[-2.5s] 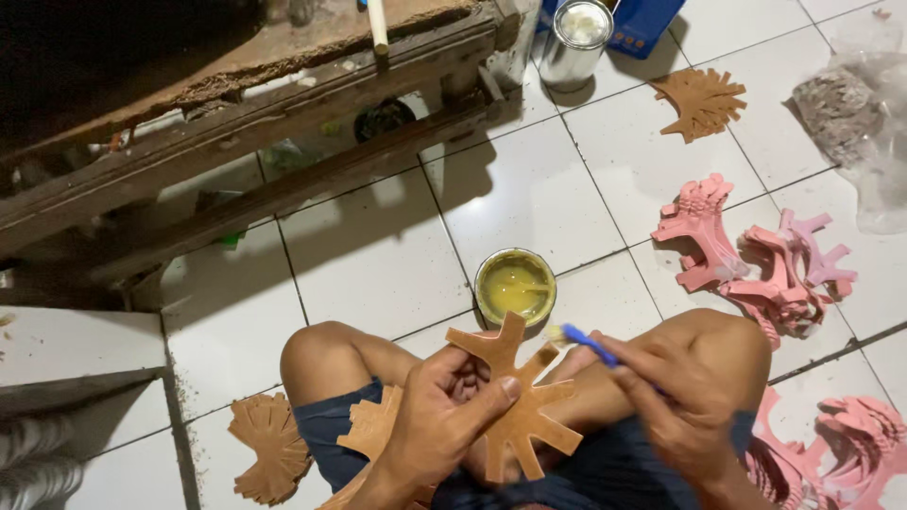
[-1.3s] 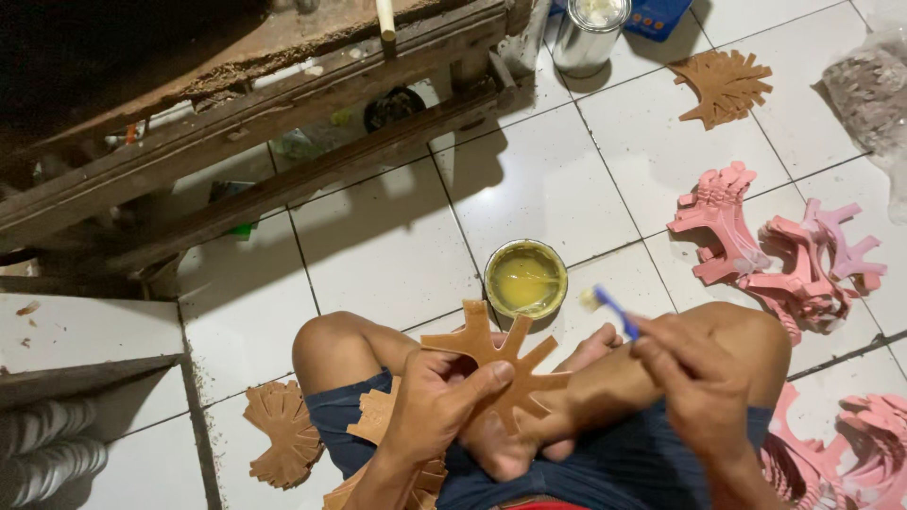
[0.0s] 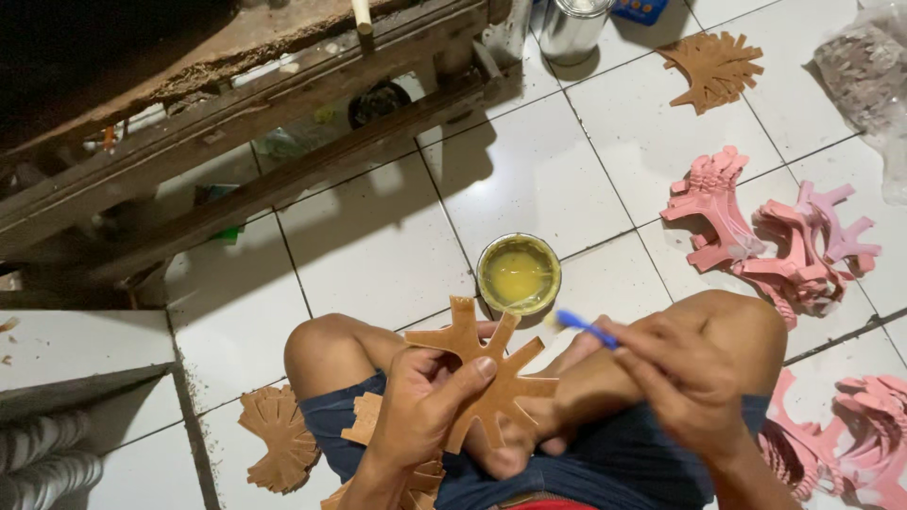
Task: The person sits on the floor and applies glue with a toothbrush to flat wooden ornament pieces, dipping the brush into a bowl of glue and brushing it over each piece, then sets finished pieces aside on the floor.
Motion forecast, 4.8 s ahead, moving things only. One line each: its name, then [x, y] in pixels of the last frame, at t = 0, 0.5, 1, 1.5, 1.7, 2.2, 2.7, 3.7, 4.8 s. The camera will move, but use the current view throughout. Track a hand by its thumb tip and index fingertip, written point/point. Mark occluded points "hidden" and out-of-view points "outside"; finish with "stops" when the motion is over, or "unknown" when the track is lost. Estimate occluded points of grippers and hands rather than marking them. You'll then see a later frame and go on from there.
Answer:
blue toothbrush: [595, 331] [618, 307] [587, 338] [619, 281] [643, 298] [582, 337] [636, 302] [585, 323] [607, 314]
flat brown spoked ornament piece: [480, 373] [477, 362] [483, 360] [477, 352] [467, 349] [475, 345] [470, 342] [464, 324] [490, 319]
left hand: [485, 364]/[497, 333] [493, 367]/[503, 344] [498, 364]/[514, 338] [489, 362]/[490, 327] [493, 351]/[476, 320] [505, 344]/[488, 312] [503, 341]/[487, 308] [497, 326]/[508, 313] [522, 328]/[525, 315]
right hand: [619, 350]/[611, 317] [639, 336]/[631, 309] [604, 354]/[594, 330] [641, 315]/[633, 293] [658, 331]/[652, 309] [609, 357]/[604, 329] [644, 332]/[638, 307] [602, 350]/[593, 318] [575, 341]/[573, 328]

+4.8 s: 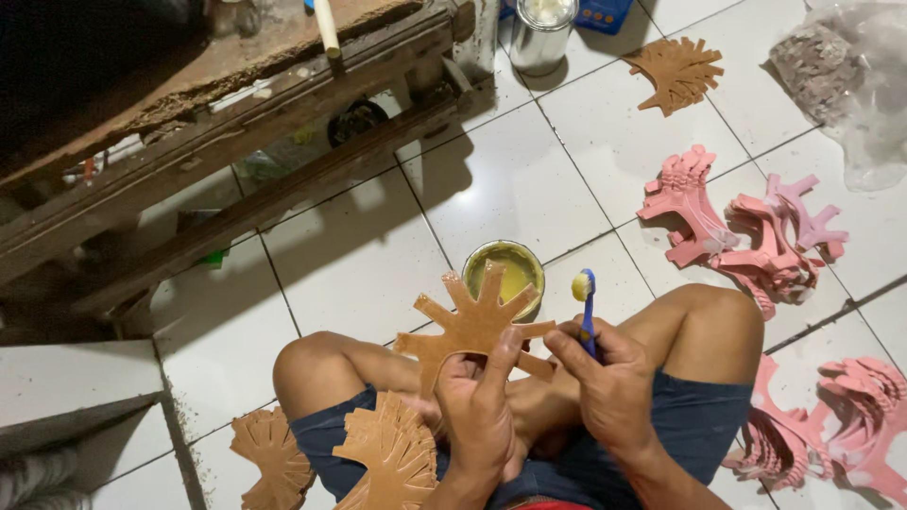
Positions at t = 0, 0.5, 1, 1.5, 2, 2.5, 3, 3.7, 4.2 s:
blue toothbrush: [588, 315] [551, 320] [580, 281] [513, 286] [701, 258] [573, 283] [558, 300] [564, 318] [667, 245]
flat brown spoked ornament piece: [473, 326] [446, 316] [444, 316] [426, 318] [428, 285] [478, 321] [426, 315] [423, 311] [469, 278]
left hand: [503, 333]/[506, 320] [483, 318]/[492, 307] [475, 314]/[482, 299] [443, 337]/[433, 323] [450, 302]/[440, 289] [515, 341]/[497, 320] [469, 315]/[479, 299] [467, 306]/[483, 291] [483, 293]/[491, 298]
right hand: [558, 343]/[557, 331] [569, 343]/[564, 312] [598, 314]/[590, 290] [526, 295]/[525, 289] [693, 295]/[697, 283] [552, 313]/[552, 327] [570, 332]/[555, 305] [576, 343]/[566, 315] [678, 266]/[667, 257]

